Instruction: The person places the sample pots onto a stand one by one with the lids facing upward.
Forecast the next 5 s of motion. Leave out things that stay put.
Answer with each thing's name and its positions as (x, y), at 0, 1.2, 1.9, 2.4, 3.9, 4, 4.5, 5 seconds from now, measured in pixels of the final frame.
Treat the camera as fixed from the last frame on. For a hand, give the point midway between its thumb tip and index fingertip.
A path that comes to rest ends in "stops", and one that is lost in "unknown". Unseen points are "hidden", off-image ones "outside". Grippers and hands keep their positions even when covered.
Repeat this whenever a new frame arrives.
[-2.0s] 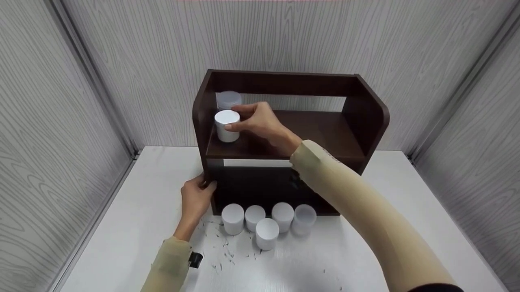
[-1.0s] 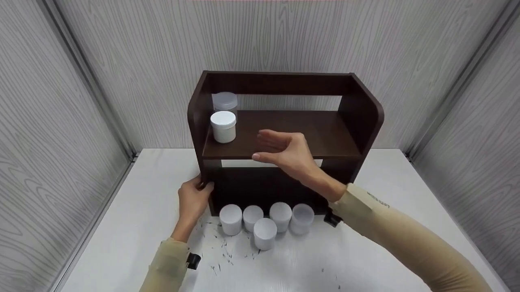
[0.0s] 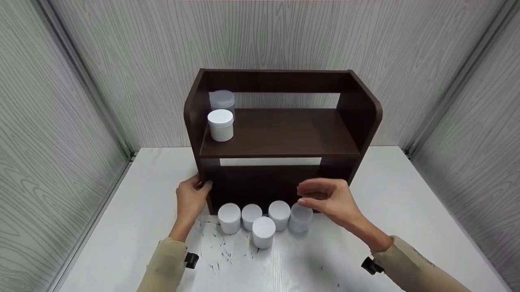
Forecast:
right hand: (295, 191) (311, 207) (313, 209) (310, 208) (300, 208) (300, 208) (301, 209) (306, 212)

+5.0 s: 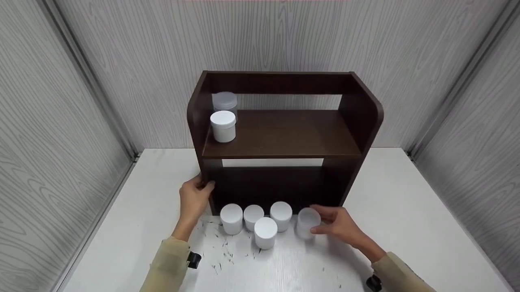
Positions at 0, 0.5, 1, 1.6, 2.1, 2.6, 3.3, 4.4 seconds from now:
translucent lidded pot: (308, 223) (308, 223) (309, 224) (308, 224) (309, 225) (310, 224) (312, 221) (309, 206)
right hand: (307, 213) (308, 214) (308, 214) (307, 214) (308, 214) (310, 213) (311, 211) (308, 196)

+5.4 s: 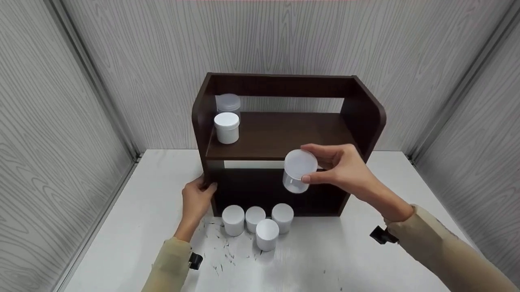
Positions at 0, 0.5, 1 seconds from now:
translucent lidded pot: (299, 171) (289, 144) (275, 125)
right hand: (298, 160) (288, 132) (273, 111)

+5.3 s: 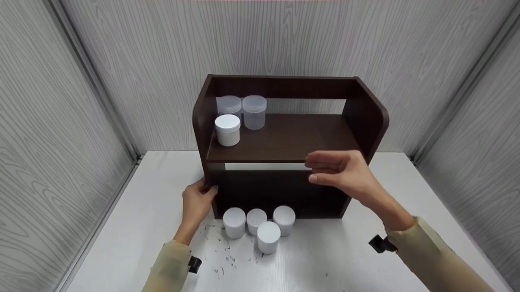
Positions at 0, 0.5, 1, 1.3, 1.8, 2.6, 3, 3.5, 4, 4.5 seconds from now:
right hand: (305, 165) (325, 206) (318, 220) (311, 221) (298, 216) (285, 211) stops

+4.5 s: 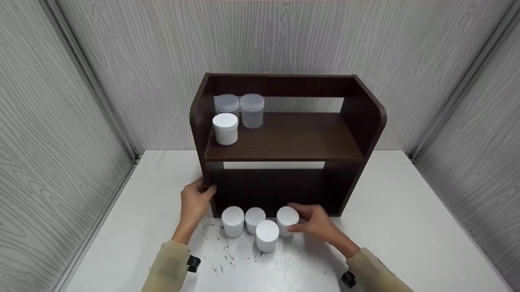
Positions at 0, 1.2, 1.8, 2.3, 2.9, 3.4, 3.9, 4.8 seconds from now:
tall white lidded pot: (287, 221) (289, 224) (292, 223) (296, 223) (299, 221) (300, 216) (297, 207) (287, 183)
right hand: (285, 212) (288, 214) (290, 215) (294, 214) (298, 210) (299, 206) (296, 196) (286, 172)

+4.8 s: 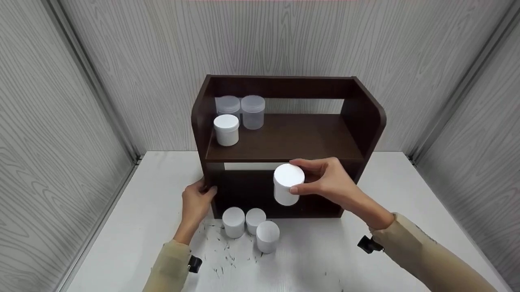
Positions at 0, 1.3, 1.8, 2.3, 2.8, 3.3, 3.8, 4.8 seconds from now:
tall white lidded pot: (288, 184) (265, 134) (255, 128) stops
right hand: (286, 173) (263, 120) (253, 114) (251, 112) (251, 112) (250, 113) (255, 114) (297, 158)

